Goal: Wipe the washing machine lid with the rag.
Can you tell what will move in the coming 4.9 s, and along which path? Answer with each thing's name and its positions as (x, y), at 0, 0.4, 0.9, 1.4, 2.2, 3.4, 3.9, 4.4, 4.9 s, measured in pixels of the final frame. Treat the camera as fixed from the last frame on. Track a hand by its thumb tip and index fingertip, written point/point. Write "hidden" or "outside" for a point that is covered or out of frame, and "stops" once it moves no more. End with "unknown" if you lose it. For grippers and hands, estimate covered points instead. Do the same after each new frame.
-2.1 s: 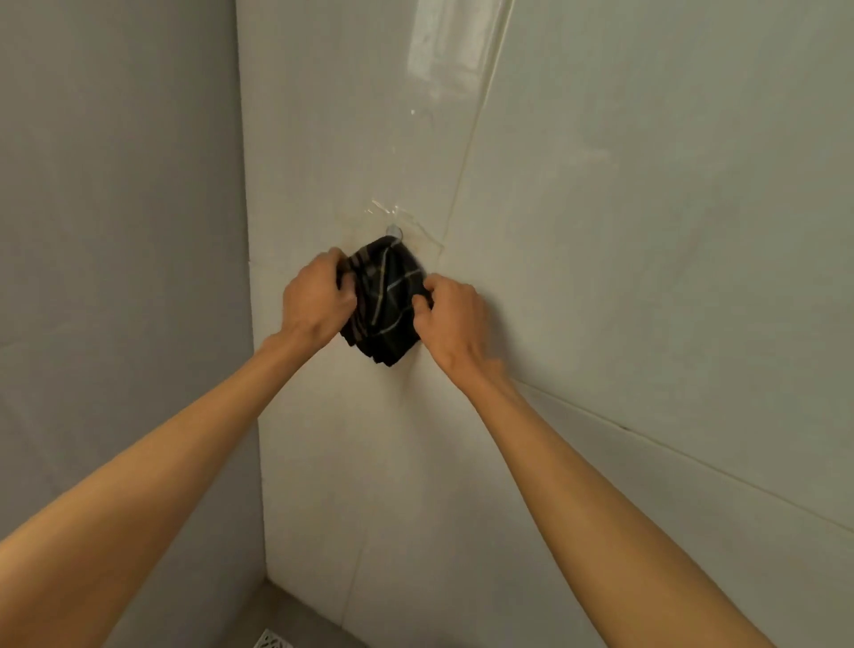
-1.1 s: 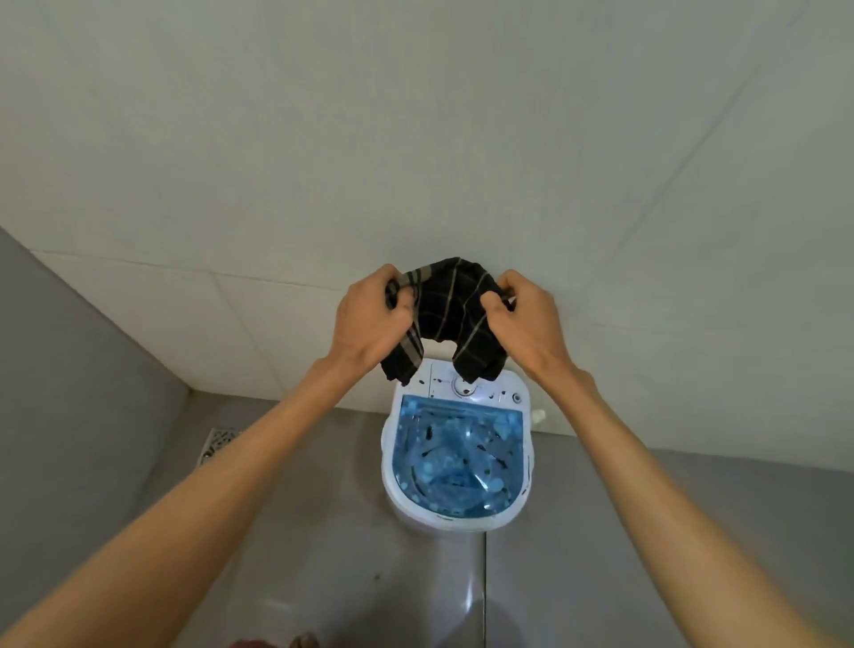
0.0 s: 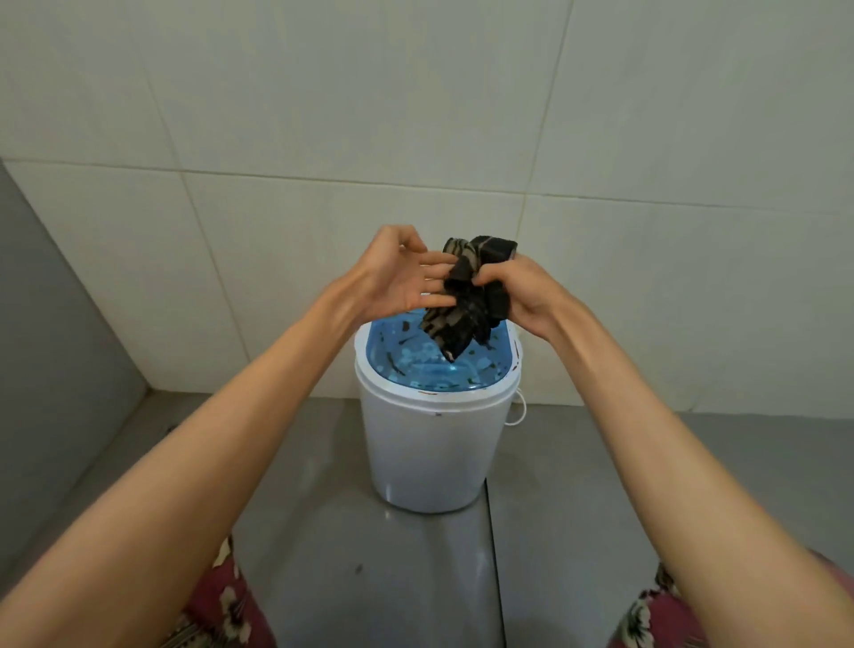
dark plaid rag: (470, 297) (443, 360) (425, 352) (450, 367) (485, 311) (417, 337) (479, 354) (483, 318) (441, 350)
left hand: (426, 257)/(465, 268) (394, 385)/(367, 326) (392, 398)/(368, 328) stops
right hand: (472, 285)/(456, 270) (425, 367)/(419, 345) (392, 347)/(410, 316) (415, 366)/(435, 330) (477, 308)/(508, 305) (383, 334)/(410, 306) (450, 351)/(477, 324) (465, 316)/(503, 305) (400, 351)/(419, 322)

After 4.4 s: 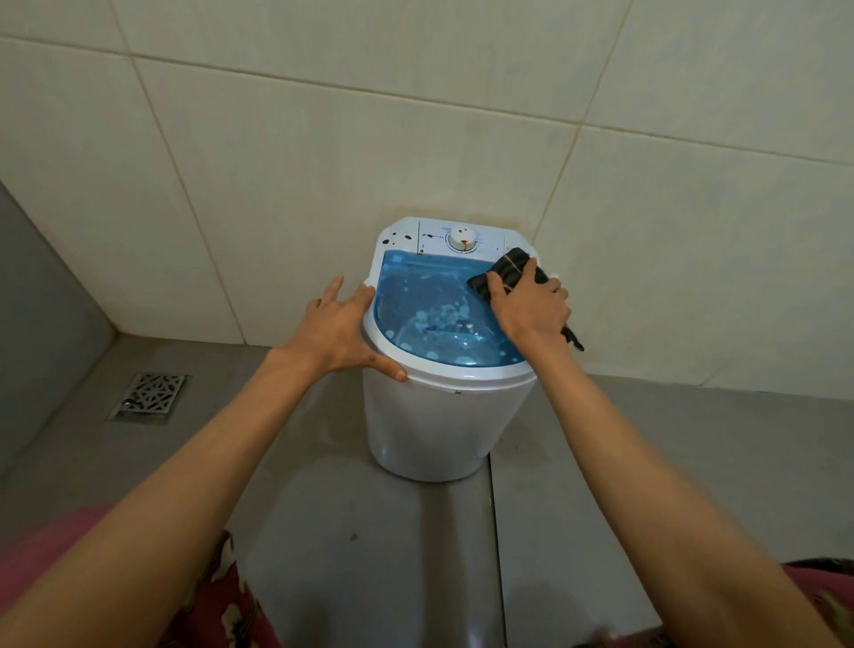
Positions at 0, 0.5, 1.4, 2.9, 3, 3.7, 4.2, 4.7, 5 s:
dark plaid rag: (514, 279) (465, 316) (424, 308) (462, 343) (465, 343) (415, 234) (449, 292) (437, 248) (449, 300)
left hand: (404, 374)/(380, 283) (407, 375)/(380, 288) (402, 378)/(361, 279) (491, 345)/(468, 318) (497, 347)/(474, 329) (431, 234)/(390, 219) (467, 302)/(456, 260) (455, 249)/(433, 217) (473, 308)/(459, 264)
right hand: (493, 276)/(535, 264) (417, 315)/(439, 279) (401, 297)/(404, 269) (522, 305)/(535, 287) (523, 305)/(535, 286) (504, 309)/(532, 285) (504, 306)/(531, 285) (507, 306)/(532, 284) (512, 306)/(531, 286)

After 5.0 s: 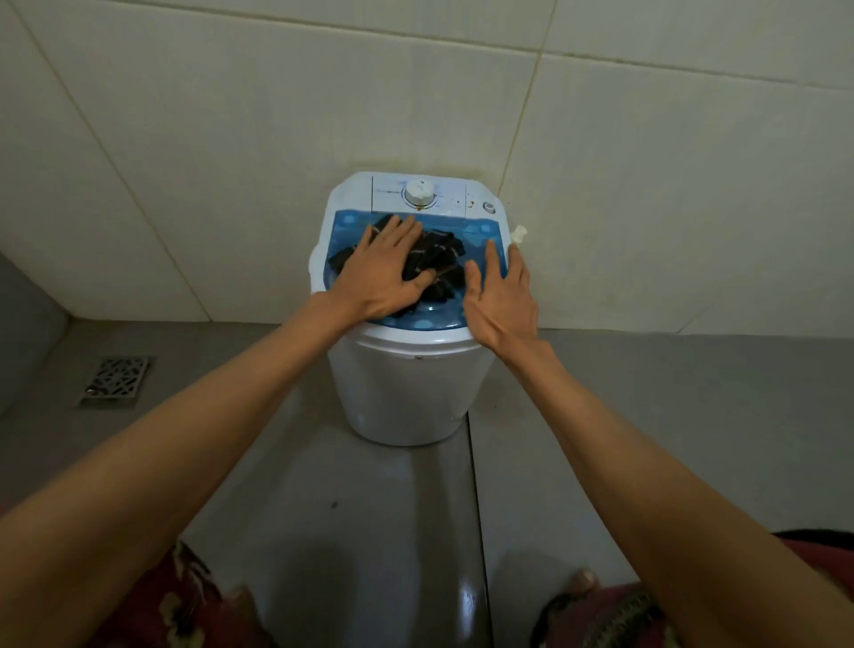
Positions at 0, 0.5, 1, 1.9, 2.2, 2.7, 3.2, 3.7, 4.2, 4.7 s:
dark plaid rag: (407, 261) (365, 216) (434, 193) (353, 180) (335, 215) (395, 249) (380, 213) (354, 198) (342, 246) (370, 251)
left hand: (432, 268)/(415, 220) (374, 212)/(358, 211) (445, 196)/(438, 171) (359, 175)/(338, 189) (330, 218)/(323, 231) (407, 228)/(406, 208) (403, 213)/(387, 187) (373, 205)/(341, 181) (364, 250)/(348, 216) (393, 249)/(386, 219)

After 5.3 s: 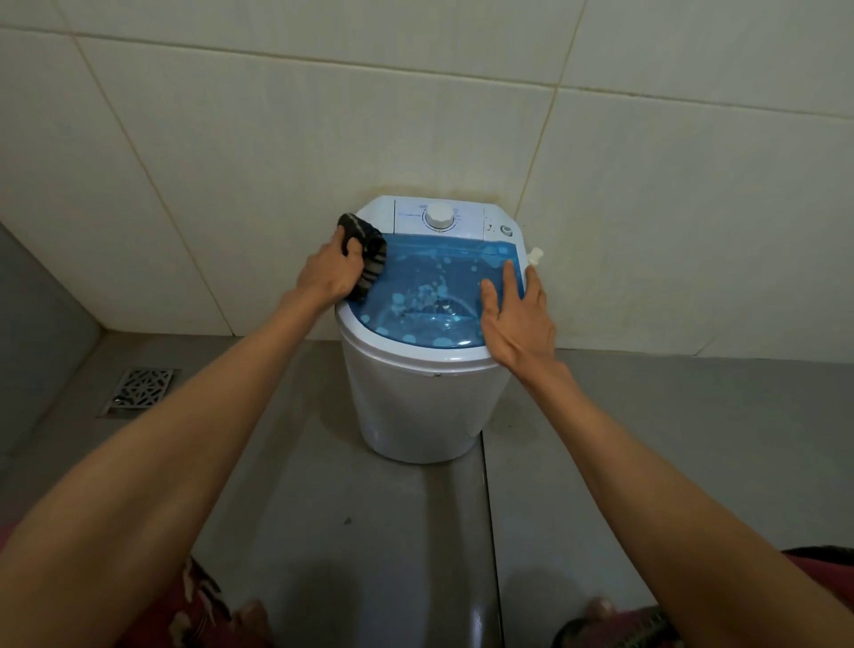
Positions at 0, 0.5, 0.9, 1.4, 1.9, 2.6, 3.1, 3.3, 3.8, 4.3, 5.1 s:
dark plaid rag: (363, 253) (392, 225) (374, 244) (453, 307) (480, 307) (490, 234) (504, 305) (500, 285) (496, 311) (545, 337) (466, 217)
left hand: (356, 240)/(343, 226) (415, 225)/(416, 196) (389, 241)/(379, 216) (484, 305)/(479, 266) (388, 261)/(363, 238) (387, 258)/(347, 235) (387, 257)/(350, 236) (384, 256)/(349, 236) (376, 252)/(343, 236) (342, 205)/(332, 211) (481, 183)/(467, 195)
right hand: (488, 281)/(512, 261) (486, 282)/(512, 259) (487, 282)/(512, 261) (507, 263)/(515, 262) (442, 292)/(466, 262) (476, 210)/(486, 201) (483, 283)/(512, 263) (478, 265)/(491, 244) (457, 293)/(491, 268) (505, 321)/(536, 323) (499, 189)/(478, 137)

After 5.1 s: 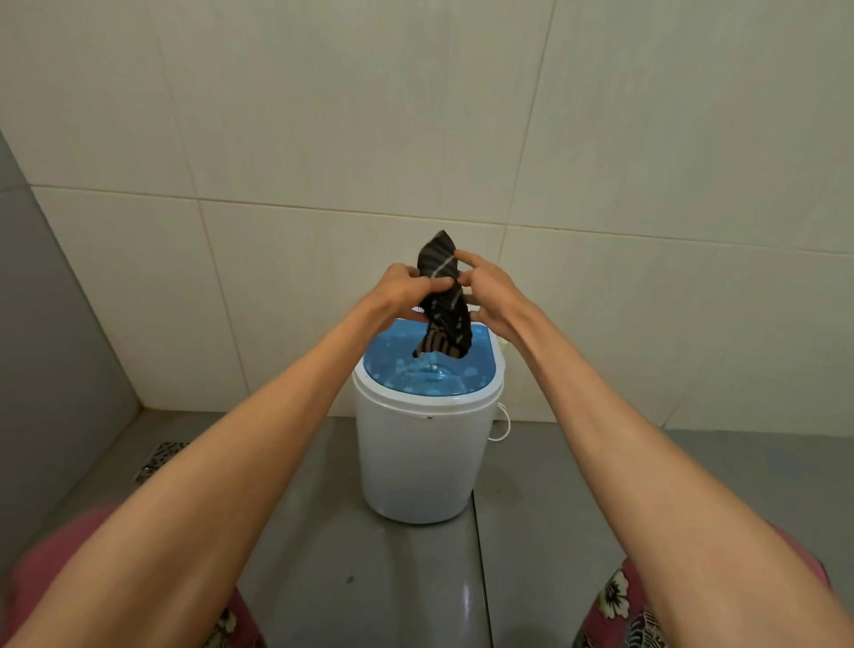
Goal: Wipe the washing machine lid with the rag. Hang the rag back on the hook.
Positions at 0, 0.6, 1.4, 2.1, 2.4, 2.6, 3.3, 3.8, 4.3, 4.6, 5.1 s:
dark plaid rag: (443, 301) (394, 360) (361, 334) (378, 342) (406, 284) (421, 253) (474, 219) (499, 264) (469, 257) (448, 240) (427, 238)
left hand: (451, 281)/(443, 288) (394, 338)/(373, 316) (374, 328)/(347, 340) (390, 339)/(379, 334) (430, 291)/(408, 255) (450, 259)/(419, 210) (471, 200)/(462, 180) (451, 220)/(472, 160) (454, 208)/(447, 202) (456, 190)/(449, 169) (433, 191)/(413, 203)
right hand: (462, 284)/(449, 256) (419, 348)/(431, 344) (479, 347)/(500, 347) (456, 315)/(468, 319) (438, 259)/(437, 268) (455, 215)/(459, 227) (494, 149)/(479, 158) (492, 214)/(469, 202) (493, 210)/(495, 216) (486, 188)/(483, 200) (455, 197)/(456, 208)

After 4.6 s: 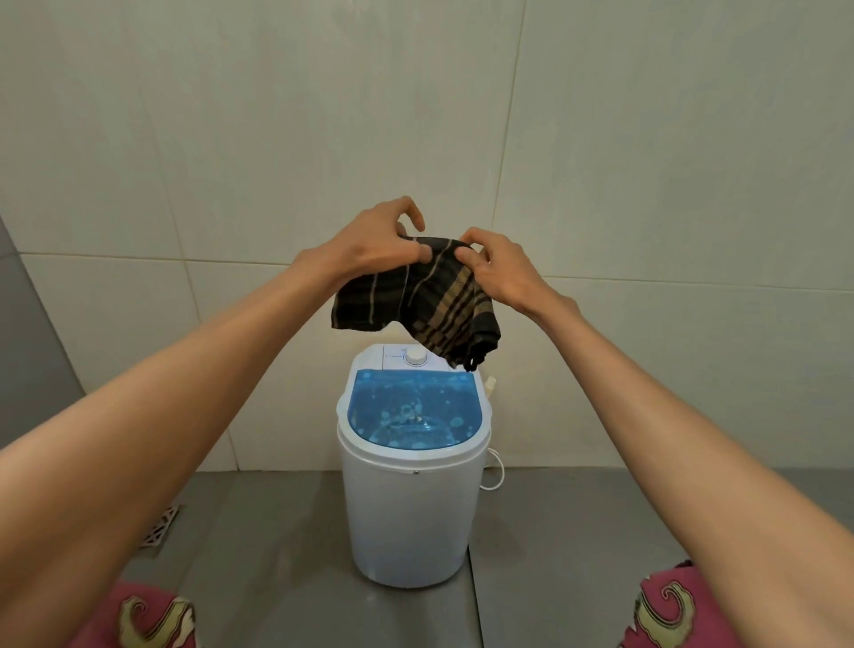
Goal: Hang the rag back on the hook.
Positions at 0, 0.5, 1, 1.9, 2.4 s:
dark plaid rag: (424, 297) (407, 292) (356, 185) outside outside
left hand: (429, 251)/(422, 232) (411, 249)/(393, 260) (350, 147)/(333, 163) outside outside
right hand: (458, 247)/(457, 258) (432, 253)/(434, 263) (375, 151)/(377, 160) outside outside

